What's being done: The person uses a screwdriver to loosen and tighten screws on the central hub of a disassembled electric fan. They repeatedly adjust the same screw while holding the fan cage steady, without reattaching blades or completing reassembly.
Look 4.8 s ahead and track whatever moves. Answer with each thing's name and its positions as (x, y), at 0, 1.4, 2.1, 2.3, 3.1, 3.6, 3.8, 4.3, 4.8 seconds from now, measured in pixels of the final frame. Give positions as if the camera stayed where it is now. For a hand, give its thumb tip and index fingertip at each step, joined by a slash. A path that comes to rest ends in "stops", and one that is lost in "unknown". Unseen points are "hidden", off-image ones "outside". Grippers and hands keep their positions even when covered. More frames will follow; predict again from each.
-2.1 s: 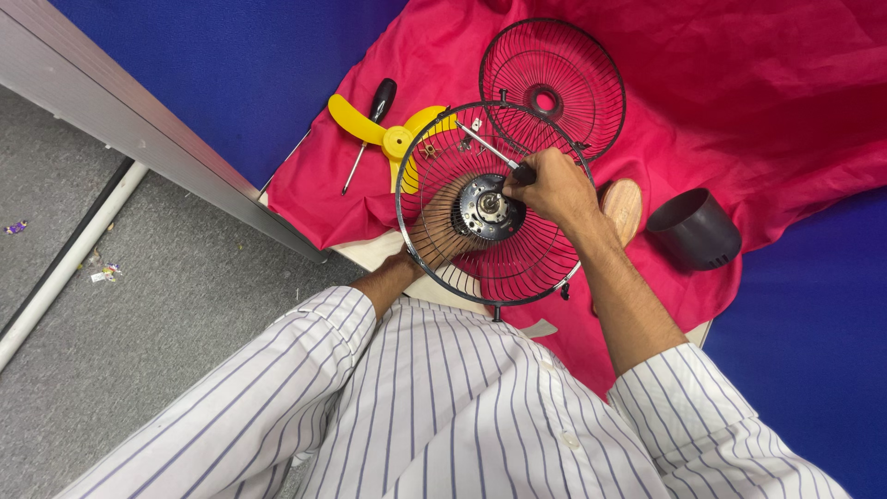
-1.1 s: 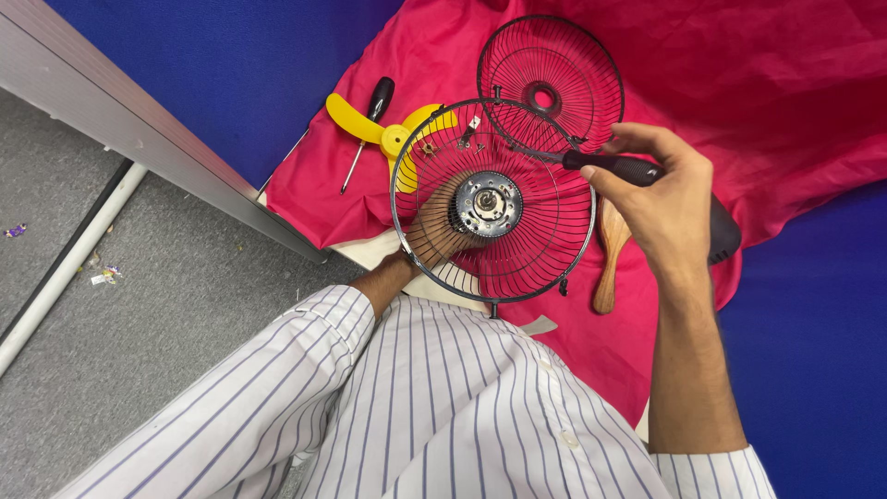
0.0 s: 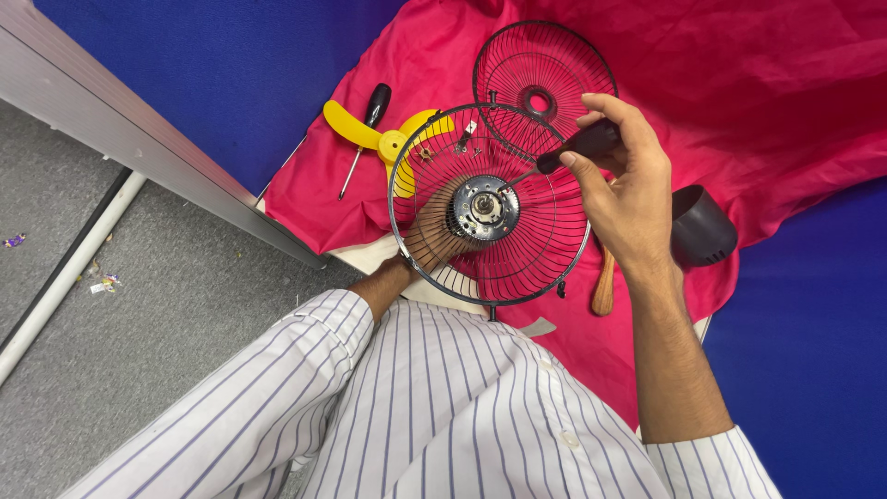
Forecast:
left hand: (498, 242)/(493, 190) (499, 238)/(492, 184) (494, 246)/(475, 180) (492, 244)/(473, 177) (499, 236)/(498, 185) stops
right hand: (563, 158)/(586, 99) (546, 141)/(584, 71) (554, 138)/(594, 65) (552, 140)/(588, 85) (545, 139)/(591, 71) (551, 137)/(583, 76) (554, 137)/(605, 69) (549, 144)/(578, 89) (545, 145)/(596, 71)

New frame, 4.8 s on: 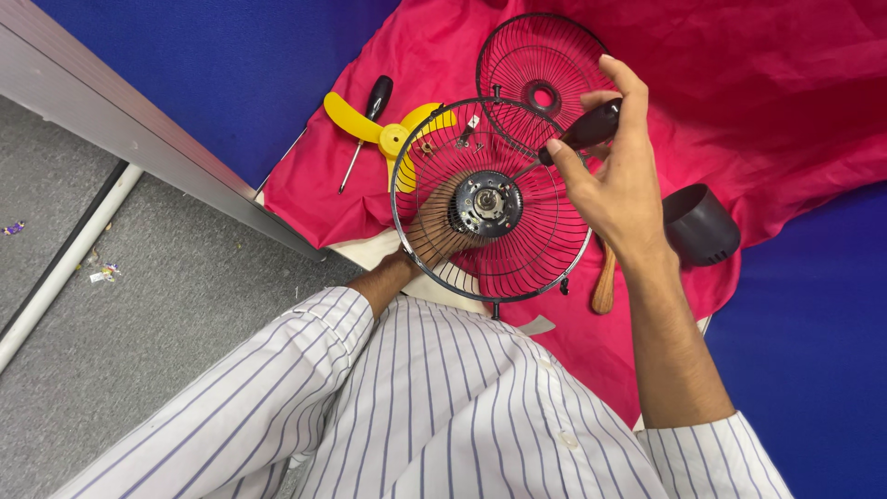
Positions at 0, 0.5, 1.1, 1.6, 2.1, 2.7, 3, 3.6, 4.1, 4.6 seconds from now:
black-handled screwdriver: (564, 144) (566, 144) (553, 142) (582, 142) (588, 163) (593, 166) (590, 173) (593, 210) (591, 227) (608, 230)
right hand: (550, 142)/(602, 67) (553, 135)/(591, 77) (543, 144)/(570, 79) (573, 134)/(636, 70) (591, 150)/(643, 114) (591, 161)/(637, 128) (589, 175)/(625, 139) (597, 208)/(633, 178) (601, 226)/(640, 192) (637, 229)/(695, 199)

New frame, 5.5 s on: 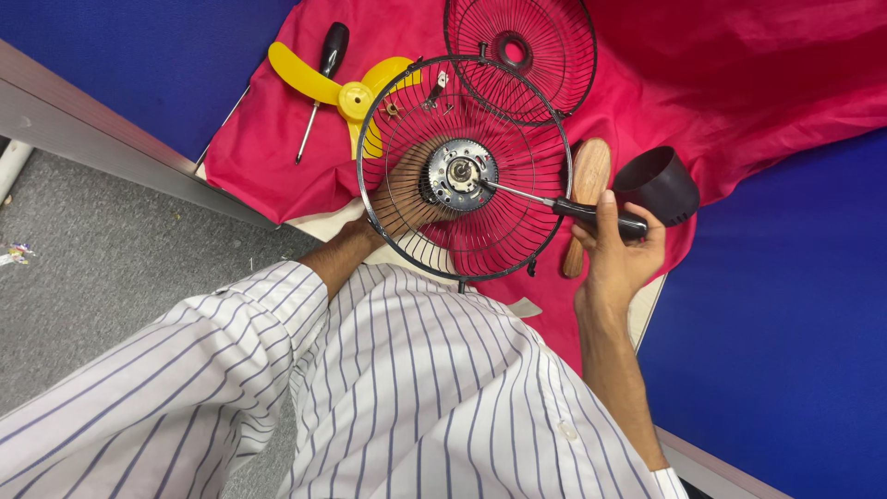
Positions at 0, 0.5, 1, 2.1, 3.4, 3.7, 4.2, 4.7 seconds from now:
black-handled screwdriver: (571, 209) (613, 219) (494, 170) (492, 167) (503, 130) (501, 131) (488, 133) (483, 130)
right hand: (608, 198)/(626, 203) (655, 177)/(686, 164) (488, 187)/(491, 168) (481, 183)/(488, 170) (481, 150)/(495, 144) (477, 149)/(492, 142) (468, 150)/(485, 143) (463, 148)/(479, 142)

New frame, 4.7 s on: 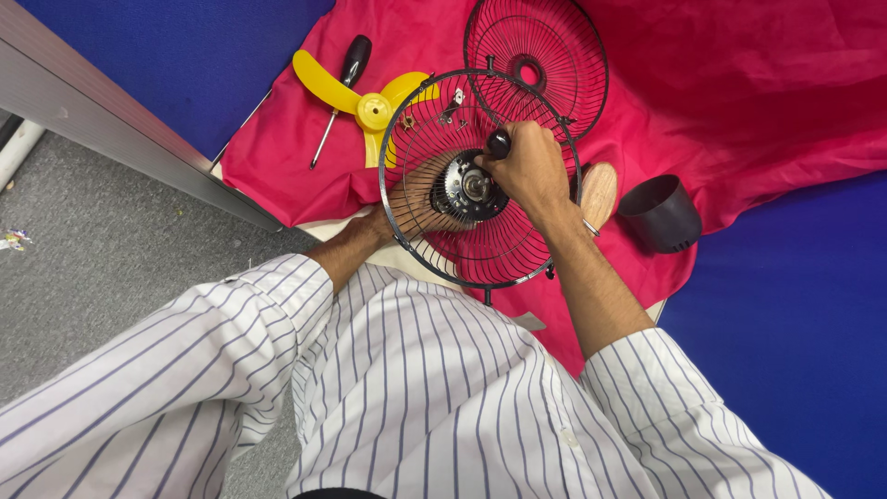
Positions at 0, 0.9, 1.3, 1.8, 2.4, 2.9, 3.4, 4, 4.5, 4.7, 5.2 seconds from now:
black-handled screwdriver: (502, 146) (585, 266) (590, 258) (586, 261) (573, 284) (569, 286) (568, 288) (565, 289) (570, 280) (571, 275) (575, 270)
left hand: (473, 229)/(476, 158) (478, 224)/(478, 156) (475, 232)/(477, 157) (464, 159)/(484, 154) (474, 226)/(470, 152) (486, 221)/(471, 156) (487, 215)/(466, 159) (486, 219)/(464, 154) (475, 229)/(468, 162) (481, 227)/(488, 164) (470, 229)/(478, 161)
right hand: (480, 160)/(497, 156) (562, 211)/(569, 221) (567, 202)/(577, 218) (565, 204)/(574, 218) (561, 228)/(569, 238) (559, 227)/(565, 236) (562, 229)/(567, 237) (560, 232)/(563, 241) (564, 223)/(569, 231) (563, 217)/(570, 227) (564, 210)/(573, 224)

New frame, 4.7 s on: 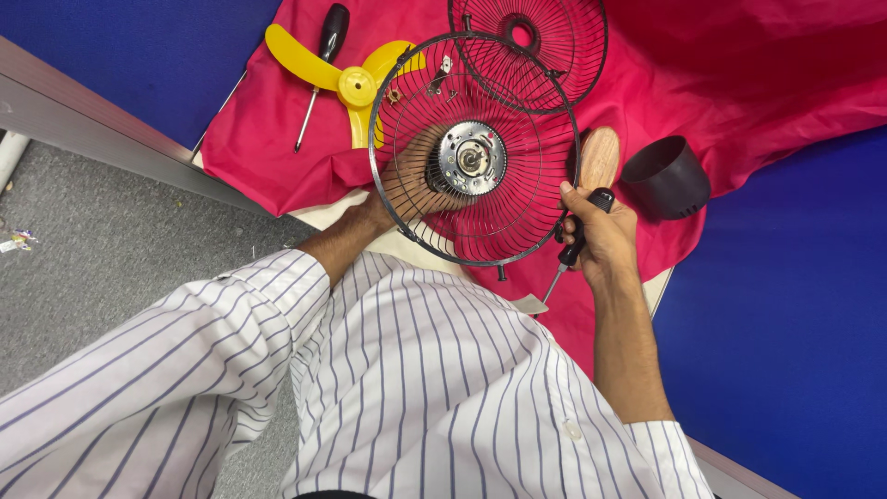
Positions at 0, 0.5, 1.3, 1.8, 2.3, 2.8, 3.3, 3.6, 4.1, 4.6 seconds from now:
black-handled screwdriver: (574, 248) (578, 242) (576, 242) (574, 226) (551, 184) (556, 195) (645, 196) (521, 169) (498, 176) (524, 226)
left hand: (477, 204)/(480, 136) (466, 207)/(470, 133) (469, 204)/(469, 132) (472, 200)/(470, 132) (468, 205)/(466, 130) (472, 210)/(473, 130) (470, 190)/(479, 132) (466, 210)/(465, 136) (459, 216)/(454, 142) (465, 211)/(460, 137)
right hand: (563, 187)/(571, 198) (564, 180)/(574, 194) (583, 181)/(579, 183) (561, 192)/(561, 183) (543, 178)/(544, 183) (557, 184)/(548, 189) (610, 163)/(612, 162) (490, 179)/(491, 171) (468, 189)/(471, 180) (477, 191)/(480, 187)

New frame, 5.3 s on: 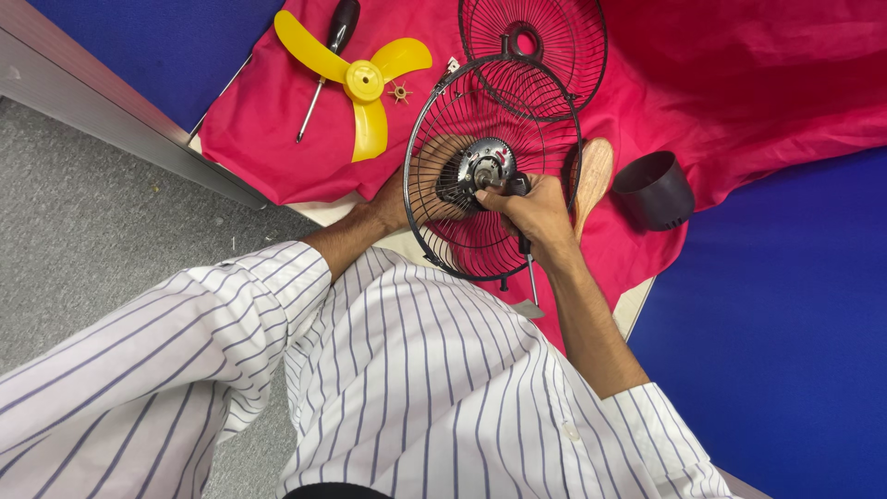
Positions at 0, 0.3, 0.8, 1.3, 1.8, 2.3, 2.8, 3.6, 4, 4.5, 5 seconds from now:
black wire fan cage with motor hub: (486, 169) (485, 165) (482, 160) (480, 154) (480, 155) (478, 153) (476, 156) (478, 153) (481, 161) stops
black-handled screwdriver: (524, 234) (524, 230) (564, 203) (574, 149) (557, 155) (548, 151) (551, 153) (548, 157) (544, 156) (559, 181) (568, 180)
left hand: (466, 219)/(470, 145) (466, 217)/(469, 145) (463, 215)/(464, 143) (480, 205)/(488, 138) (479, 203)/(487, 138) (480, 199)/(485, 132) (487, 186)/(494, 147) (484, 192)/(495, 138) (482, 205)/(493, 136) (473, 209)/(470, 133) (474, 210)/(469, 136)
right hand: (480, 196)/(492, 196) (478, 192)/(490, 194) (546, 156)/(552, 140) (598, 126)/(620, 116) (571, 137)/(592, 123) (549, 147)/(606, 86) (528, 151)/(585, 81) (537, 157)/(577, 101) (534, 156)/(571, 106) (552, 167)/(604, 132) (562, 178)/(630, 125)

